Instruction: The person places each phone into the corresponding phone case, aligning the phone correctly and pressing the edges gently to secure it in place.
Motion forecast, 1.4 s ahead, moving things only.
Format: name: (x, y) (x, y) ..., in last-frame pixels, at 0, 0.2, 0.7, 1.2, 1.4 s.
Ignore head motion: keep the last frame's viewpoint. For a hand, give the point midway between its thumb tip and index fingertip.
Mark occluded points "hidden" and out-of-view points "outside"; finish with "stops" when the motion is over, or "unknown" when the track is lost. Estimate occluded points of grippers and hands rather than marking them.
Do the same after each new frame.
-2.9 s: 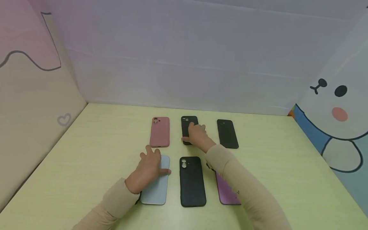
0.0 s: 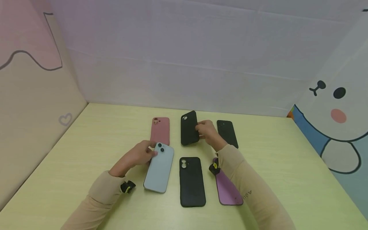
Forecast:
light blue phone: (159, 167) (160, 163) (160, 154) (160, 147) (161, 144)
left hand: (157, 149) (155, 144) (152, 137) (151, 133) (151, 130)

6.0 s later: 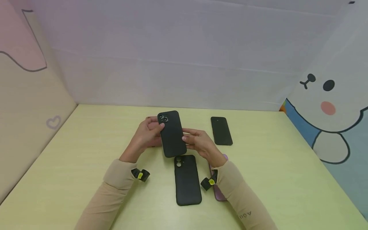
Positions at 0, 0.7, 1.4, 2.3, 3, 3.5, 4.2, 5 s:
black phone case with square camera cutout: (172, 134) (172, 136) (175, 138) (176, 145) (176, 145) (181, 138) (180, 129) (177, 131)
left hand: (161, 121) (162, 123) (164, 124) (171, 128) (172, 128) (173, 134) (163, 126) (161, 127)
right hand: (181, 134) (181, 133) (181, 133) (186, 127) (188, 129) (195, 124) stops

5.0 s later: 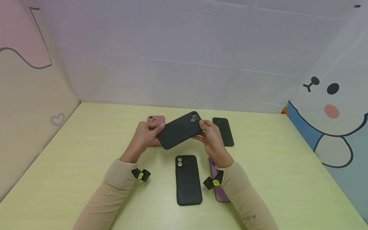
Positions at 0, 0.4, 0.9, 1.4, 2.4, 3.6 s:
black phone case with square camera cutout: (179, 130) (180, 130) (182, 134) (183, 136) (184, 137) (181, 132)
left hand: (163, 126) (163, 127) (163, 127) (165, 129) (167, 130) (169, 132)

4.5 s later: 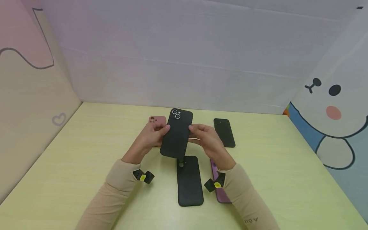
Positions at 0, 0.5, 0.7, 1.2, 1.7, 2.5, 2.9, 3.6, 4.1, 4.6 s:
black phone case with square camera cutout: (177, 134) (172, 124) (174, 125) (175, 130) (178, 128) (178, 127) (176, 128) (171, 134) (163, 148) (159, 167)
left hand: (169, 128) (163, 120) (165, 121) (168, 125) (173, 123) (174, 119) (174, 120) (170, 127) (163, 142) (158, 160)
right hand: (188, 128) (182, 139) (183, 141) (184, 143) (187, 142) (184, 141) (181, 142) (192, 146) (214, 149) (223, 155)

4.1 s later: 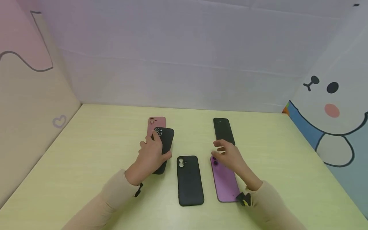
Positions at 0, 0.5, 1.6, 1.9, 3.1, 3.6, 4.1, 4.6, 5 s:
black phone case with square camera cutout: (163, 148) (159, 167) (158, 175) (157, 175) (152, 179) stops
left hand: (162, 142) (157, 159) (158, 169) (158, 170) (161, 132) (162, 135) (160, 137) (158, 132) (155, 129)
right hand: (213, 148) (221, 154) (216, 164) (216, 166) (216, 163) (222, 162) (224, 164) (226, 159) (227, 157)

